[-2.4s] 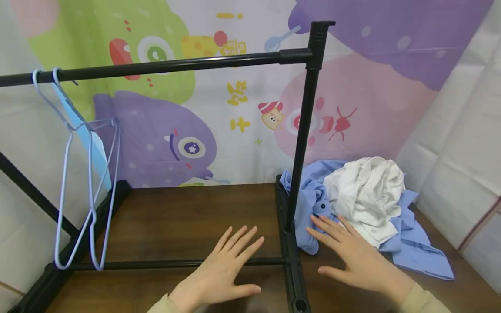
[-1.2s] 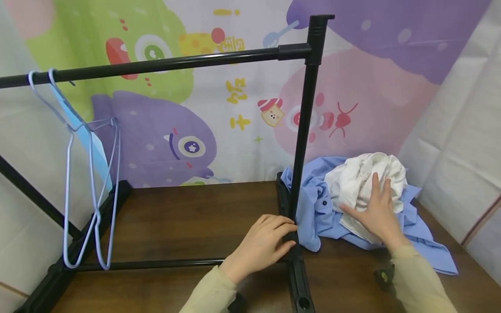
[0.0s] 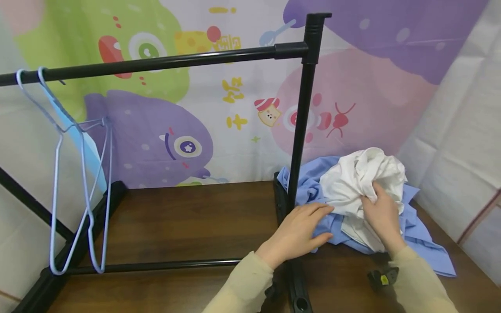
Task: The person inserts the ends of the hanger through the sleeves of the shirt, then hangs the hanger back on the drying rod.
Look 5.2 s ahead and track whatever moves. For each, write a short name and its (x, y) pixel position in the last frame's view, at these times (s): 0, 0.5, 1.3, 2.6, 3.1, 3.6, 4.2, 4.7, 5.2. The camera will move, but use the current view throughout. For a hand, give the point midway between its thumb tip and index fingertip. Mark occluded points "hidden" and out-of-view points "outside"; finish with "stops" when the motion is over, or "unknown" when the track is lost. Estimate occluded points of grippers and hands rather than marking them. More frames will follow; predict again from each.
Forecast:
white collared shirt: (363, 191) (364, 193) (361, 205) (351, 211) (347, 214) (338, 227) (312, 235) (292, 236) (280, 238)
left hand: (326, 218) (328, 210) (329, 213) (316, 208) (315, 212) (311, 225) (288, 226) (268, 224) (260, 224)
right hand: (357, 190) (357, 192) (342, 211) (345, 202) (351, 195) (343, 195) (316, 197) (299, 195) (282, 198)

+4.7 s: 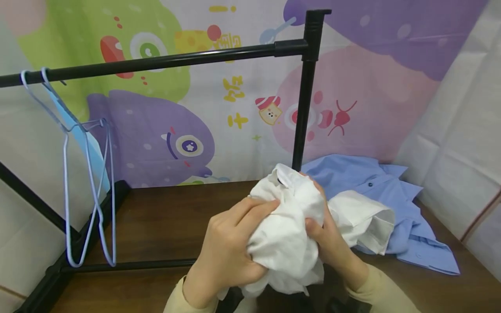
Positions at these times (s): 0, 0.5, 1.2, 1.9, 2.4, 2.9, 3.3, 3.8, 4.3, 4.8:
white collared shirt: (291, 232) (279, 236) (275, 245) (274, 252) (269, 251) (268, 254) (265, 254) (264, 248) (265, 247) (266, 245)
left hand: (269, 222) (260, 221) (265, 229) (261, 230) (231, 204) (246, 213) (241, 209) (217, 201) (212, 196) (208, 199)
right hand: (299, 193) (283, 196) (273, 196) (269, 203) (266, 206) (266, 216) (265, 211) (280, 199) (294, 197) (296, 197)

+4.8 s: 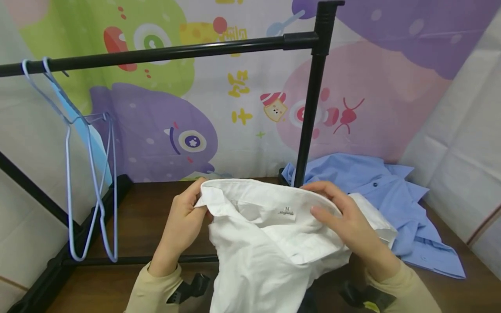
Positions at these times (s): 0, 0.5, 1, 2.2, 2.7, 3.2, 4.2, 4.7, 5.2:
white collared shirt: (270, 244) (263, 244) (264, 245) (276, 246) (277, 245) (262, 243) (240, 238) (246, 234) (264, 228)
left hand: (211, 195) (206, 184) (209, 185) (241, 214) (241, 217) unknown
right hand: (301, 195) (303, 235) (292, 203) (294, 187) (296, 186) (287, 192) (276, 214) (299, 191) (337, 170)

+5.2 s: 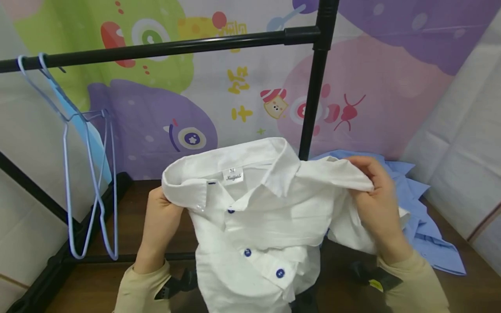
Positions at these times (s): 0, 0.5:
left hand: (193, 188) (209, 190)

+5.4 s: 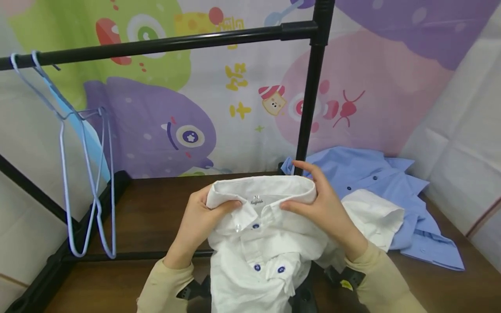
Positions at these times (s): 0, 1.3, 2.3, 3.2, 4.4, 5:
light blue clothes hanger: (96, 163) (96, 163) (96, 163) (88, 165) (95, 158) (121, 163)
left hand: (236, 195) (225, 182) (159, 152) (83, 126) (79, 105) (102, 110)
right hand: (282, 182) (281, 190) (287, 191) (284, 194) stops

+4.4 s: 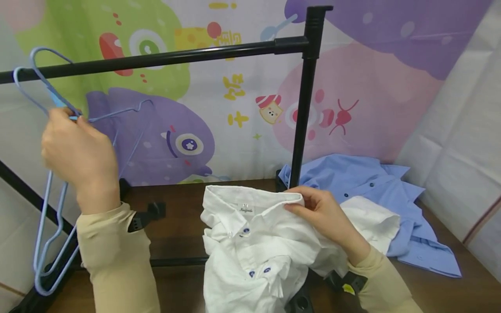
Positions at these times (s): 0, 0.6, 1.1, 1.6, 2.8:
light blue clothes hanger: (95, 165) (121, 171) (131, 177) (159, 161) (218, 131)
left hand: (82, 115) (103, 120) (98, 144) (116, 144) (162, 128)

